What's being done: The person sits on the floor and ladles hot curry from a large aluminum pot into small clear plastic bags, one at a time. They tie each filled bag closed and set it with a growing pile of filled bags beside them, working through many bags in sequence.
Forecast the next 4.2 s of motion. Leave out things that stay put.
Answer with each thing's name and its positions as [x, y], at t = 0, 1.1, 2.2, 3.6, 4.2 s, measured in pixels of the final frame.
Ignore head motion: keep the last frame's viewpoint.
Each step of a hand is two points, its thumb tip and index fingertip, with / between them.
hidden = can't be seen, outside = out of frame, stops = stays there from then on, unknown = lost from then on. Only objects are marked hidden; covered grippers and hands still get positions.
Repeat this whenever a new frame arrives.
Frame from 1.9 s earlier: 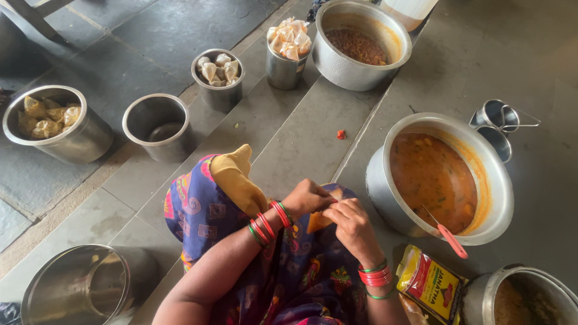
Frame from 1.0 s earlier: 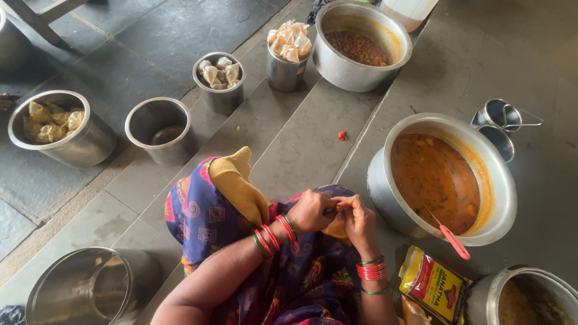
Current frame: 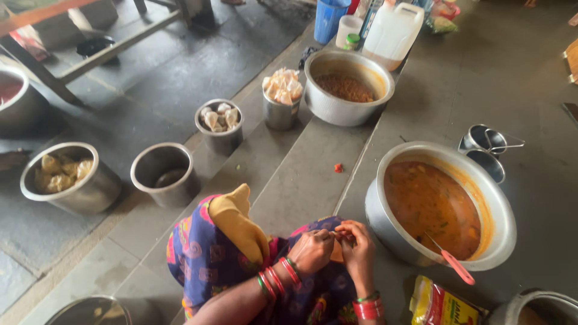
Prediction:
clear plastic curry bag: [337, 250] [340, 240] [372, 274] [355, 255] [355, 253]
left hand: [328, 249]/[329, 244] [342, 233]/[342, 232] [379, 263]/[380, 261] [362, 241]/[361, 238] [353, 243]/[360, 242]
right hand: [339, 235]/[339, 228] [348, 234]/[348, 232] [392, 258]/[389, 255] [365, 244]/[370, 234] [370, 246]/[368, 245]

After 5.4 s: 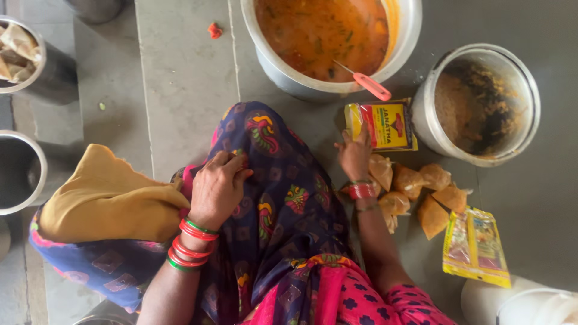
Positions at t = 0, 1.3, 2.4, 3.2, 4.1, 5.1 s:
clear plastic curry bag: hidden [245, 112] [248, 117] [242, 110] [255, 130] [226, 76]
steel ladle with pink handle: [359, 78] [359, 78] [359, 78] [359, 78] [359, 78] [348, 66]
left hand: [247, 171]/[245, 161] [255, 144]/[242, 126] [234, 138]/[230, 121] [227, 124]/[218, 114] [216, 138]/[226, 134] [194, 78]/[199, 55]
right hand: [335, 142]/[344, 128] [260, 145]/[253, 139] [253, 120]/[246, 117] [271, 111]/[280, 100] [288, 120]/[294, 112] [345, 69]/[358, 73]

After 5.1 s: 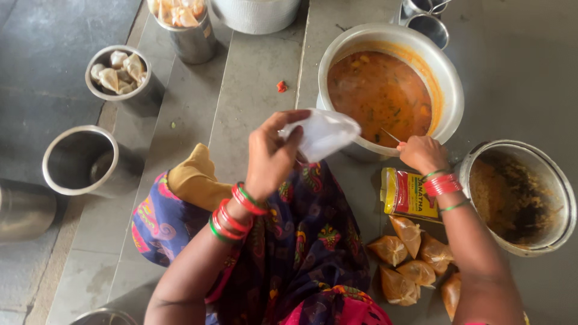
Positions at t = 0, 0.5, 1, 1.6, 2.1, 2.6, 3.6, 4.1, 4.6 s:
clear plastic curry bag: [323, 134] [304, 114] [316, 113] [312, 113] [319, 111] [325, 109] [331, 101] [326, 105] [323, 108]
steel ladle with pink handle: [400, 142] [398, 136] [418, 141] [414, 127] [399, 146] [404, 145] [391, 142] [386, 145] [393, 146]
left hand: [300, 130]/[307, 115] [285, 101]/[288, 101] [296, 97]/[300, 101] [293, 94]/[298, 103] [312, 97]/[311, 99] [334, 114]/[320, 94] [336, 117]/[318, 87] [335, 116]/[313, 89] [328, 120]/[310, 91]
right hand: [398, 144]/[408, 150] [402, 143]/[399, 139] [430, 162]/[431, 163] [420, 145]/[420, 144] [414, 162]/[406, 158] [434, 185]/[422, 174] [414, 191]/[414, 171] [402, 195]/[406, 173] [405, 172]/[403, 166]

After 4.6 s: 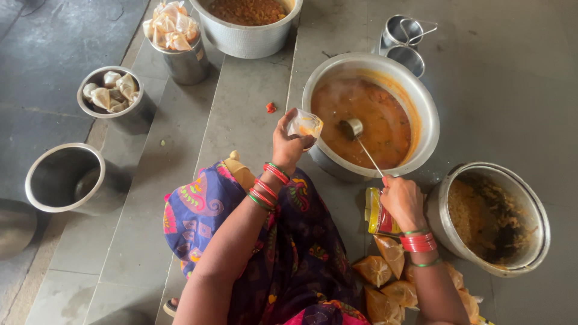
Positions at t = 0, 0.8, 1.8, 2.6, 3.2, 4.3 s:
clear plastic curry bag: [306, 126] [282, 141] [255, 154] [250, 162] [256, 159] [267, 189]
steel ladle with pink handle: [373, 162] [359, 163] stops
left hand: [311, 137]/[294, 111] [283, 154]/[274, 120] [228, 154]/[233, 145] [231, 162]/[236, 159] [238, 163]/[238, 163] [256, 188]/[256, 189]
right hand: [386, 187]/[385, 182] [297, 128]/[298, 129] [278, 127]/[279, 127] [267, 145]/[256, 143] [277, 151]/[271, 150] [280, 169]/[273, 170]

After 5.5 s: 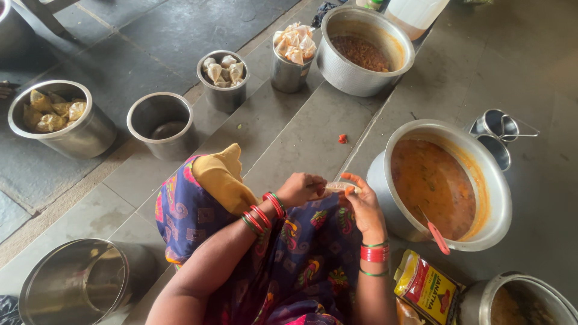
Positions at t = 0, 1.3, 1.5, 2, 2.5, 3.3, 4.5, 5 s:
clear plastic curry bag: [336, 190] [316, 209] [320, 213] [325, 218] [324, 205] [323, 193] [325, 203] [324, 223]
left hand: [321, 188]/[323, 187] [322, 200]/[326, 197] [322, 202]/[323, 197] [320, 207]/[325, 195] [321, 202]/[319, 202] [316, 193]/[319, 192] [325, 187]/[328, 194] [333, 208]/[335, 202]
right hand: [346, 189]/[343, 180] [334, 188]/[332, 192] [330, 188]/[331, 191] [332, 190]/[333, 193] [329, 193]/[331, 188] [319, 195]/[325, 196] [348, 197]/[346, 195] [340, 197]/[338, 197]

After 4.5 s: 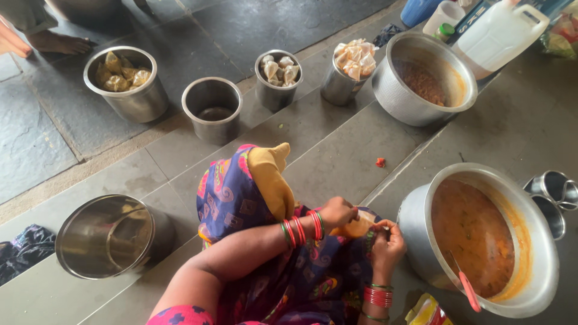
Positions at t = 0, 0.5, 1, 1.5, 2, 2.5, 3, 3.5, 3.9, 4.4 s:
clear plastic curry bag: [355, 226] [351, 246] [370, 242] [346, 236] [347, 240] [352, 250] [359, 257] outside outside outside
left hand: [357, 210]/[359, 218] [363, 234]/[366, 227] [356, 240]/[359, 235] [354, 223]/[353, 225] [356, 226]/[360, 226] [355, 235]/[358, 238] [361, 237]/[368, 238] [353, 282]/[370, 279] [337, 275]/[349, 268] [330, 259]/[336, 252]
right hand: [380, 226]/[378, 223] [374, 224]/[372, 224] [376, 225]/[373, 222] [355, 231]/[365, 224] [361, 231]/[365, 231] [370, 251]/[377, 249] [378, 263]/[378, 260] outside outside [408, 311]/[428, 322]

